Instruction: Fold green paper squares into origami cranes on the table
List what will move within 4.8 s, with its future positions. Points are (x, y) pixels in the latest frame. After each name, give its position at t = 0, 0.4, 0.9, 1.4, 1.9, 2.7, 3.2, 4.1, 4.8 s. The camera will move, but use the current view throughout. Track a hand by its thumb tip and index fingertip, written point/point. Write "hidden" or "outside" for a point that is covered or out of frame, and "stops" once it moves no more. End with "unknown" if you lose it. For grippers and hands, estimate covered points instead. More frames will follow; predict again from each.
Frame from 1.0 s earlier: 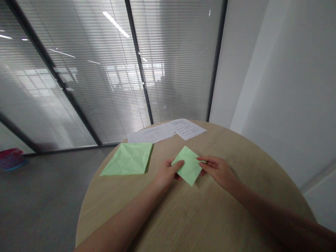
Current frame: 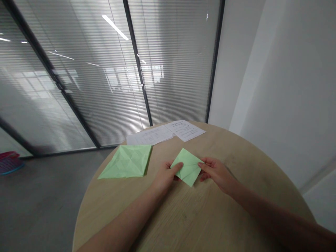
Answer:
folded green origami paper: (187, 167) (188, 167) (188, 176) (190, 167) (190, 178) (190, 174) (192, 178) (190, 177) (189, 180)
left hand: (184, 163)/(183, 169) (186, 165)/(183, 169) (185, 171)/(183, 164) (187, 166)/(184, 164) (188, 173)/(187, 167) (185, 167)/(186, 160) (187, 169)/(184, 168) (186, 167)/(184, 164) (186, 167)/(183, 175)
right hand: (196, 165)/(195, 167) (196, 165)/(197, 169) (191, 181)/(195, 183) (189, 176)/(188, 173) (191, 175)/(188, 164) (194, 168)/(191, 153) (193, 169)/(188, 163) (193, 168)/(189, 167) (192, 170)/(191, 176)

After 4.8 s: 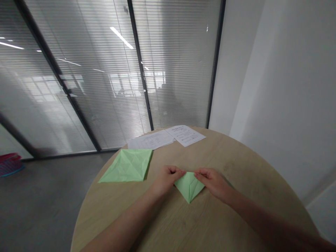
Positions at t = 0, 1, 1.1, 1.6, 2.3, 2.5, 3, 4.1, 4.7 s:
folded green origami paper: (189, 185) (190, 184) (191, 183) (190, 191) (188, 180) (190, 179) stops
left hand: (186, 171)/(183, 180) (181, 172)/(178, 177) (182, 172)/(179, 178) (185, 177)/(184, 183) (182, 166)/(181, 172) (183, 167)/(183, 169) (182, 165)/(180, 170) (181, 169)/(182, 168) (184, 172)/(182, 172)
right hand: (192, 175)/(191, 181) (196, 173)/(197, 180) (196, 173)/(198, 180) (192, 178)/(194, 185) (194, 171)/(192, 177) (196, 171)/(194, 176) (195, 170)/(192, 173) (194, 170)/(190, 170) (196, 170)/(192, 165)

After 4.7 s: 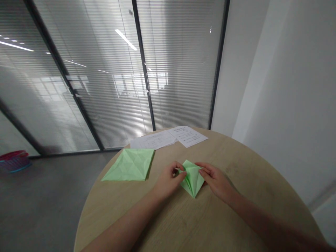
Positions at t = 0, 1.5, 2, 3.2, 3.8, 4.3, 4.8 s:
folded green origami paper: (192, 178) (189, 173) (190, 175) (193, 180) (191, 184) (195, 186) (190, 179)
left hand: (186, 173)/(184, 172) (177, 173)/(184, 162) (180, 168)/(184, 166) (185, 173)/(186, 169) (188, 172)/(187, 180) (190, 177)/(185, 185) (186, 170)/(184, 175)
right hand: (197, 171)/(193, 165) (197, 174)/(194, 159) (197, 174)/(197, 169) (198, 170)/(197, 168) (194, 180)/(191, 171) (198, 174)/(194, 173) (201, 166)/(192, 166)

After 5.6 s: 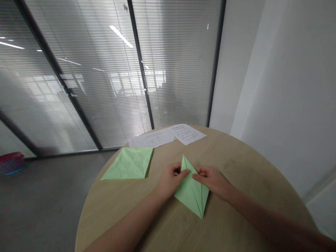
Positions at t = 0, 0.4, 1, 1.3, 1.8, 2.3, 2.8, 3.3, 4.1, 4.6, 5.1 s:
folded green origami paper: (192, 188) (192, 193) (194, 188) (193, 177) (190, 175) (184, 174) (184, 185) (184, 178) (181, 168) (182, 173) (182, 175)
left hand: (188, 171)/(188, 173) (188, 168)/(186, 177) (173, 155)/(174, 161) (184, 166)/(182, 169) (182, 168)/(181, 172) (177, 162)/(177, 166) (182, 169)/(182, 174) (173, 156)/(181, 171) (180, 164)/(182, 168) (182, 165)/(185, 169) (182, 169)/(184, 172)
right hand: (190, 177)/(194, 179) (188, 185)/(193, 190) (190, 181)/(191, 184) (191, 170)/(191, 174) (189, 164)/(187, 167) (187, 173)/(182, 166) (183, 179)/(182, 170) (185, 167)/(183, 169) (186, 167)/(192, 170) (185, 168)/(187, 170) (183, 169)/(184, 168)

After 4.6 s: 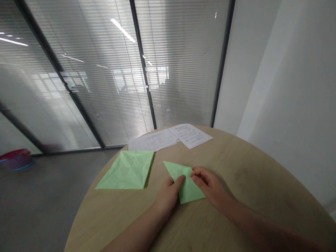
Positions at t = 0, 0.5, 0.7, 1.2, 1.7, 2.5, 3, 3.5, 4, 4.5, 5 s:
folded green origami paper: (186, 183) (186, 186) (188, 187) (191, 178) (191, 180) (190, 181) (189, 178) (190, 173) (192, 168) (189, 175) (190, 182)
left hand: (187, 175)/(190, 179) (187, 179)/(188, 181) (188, 178)/(188, 180) (183, 179)/(189, 178) (185, 190)/(191, 188) (186, 183)/(187, 179) (184, 177)/(173, 156) (187, 183)/(182, 189) (187, 197)/(189, 203) (179, 173)/(179, 161) (183, 179)/(191, 178)
right hand: (190, 178)/(192, 180) (188, 179)/(189, 177) (187, 180)/(192, 183) (193, 171)/(193, 173) (189, 178)/(191, 176) (188, 180)/(186, 174) (187, 182)/(184, 181) (189, 176)/(187, 178) (191, 173)/(190, 176) (188, 178)/(186, 179) (186, 182)/(187, 187)

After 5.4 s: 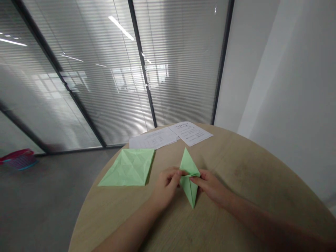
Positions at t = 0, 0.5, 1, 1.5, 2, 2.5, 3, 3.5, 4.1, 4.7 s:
folded green origami paper: (190, 177) (187, 172) (188, 172) (187, 172) (187, 173) (186, 174) (189, 171) (187, 170) stops
left hand: (182, 171)/(189, 178) (184, 175)/(185, 168) (186, 174)/(182, 161) (181, 170)/(183, 178) (182, 169)/(182, 179) (186, 174)/(185, 181) (181, 170)/(180, 161) (180, 173)/(182, 167) (179, 170)/(177, 171) (176, 173)/(179, 162)
right hand: (187, 178)/(185, 182) (192, 170)/(185, 176) (190, 171)/(187, 180) (192, 170)/(187, 177) (192, 171)/(188, 179) (192, 172)/(189, 179) (194, 168)/(191, 175) (193, 169)/(188, 176) (191, 172)/(189, 159) (191, 175)/(189, 162)

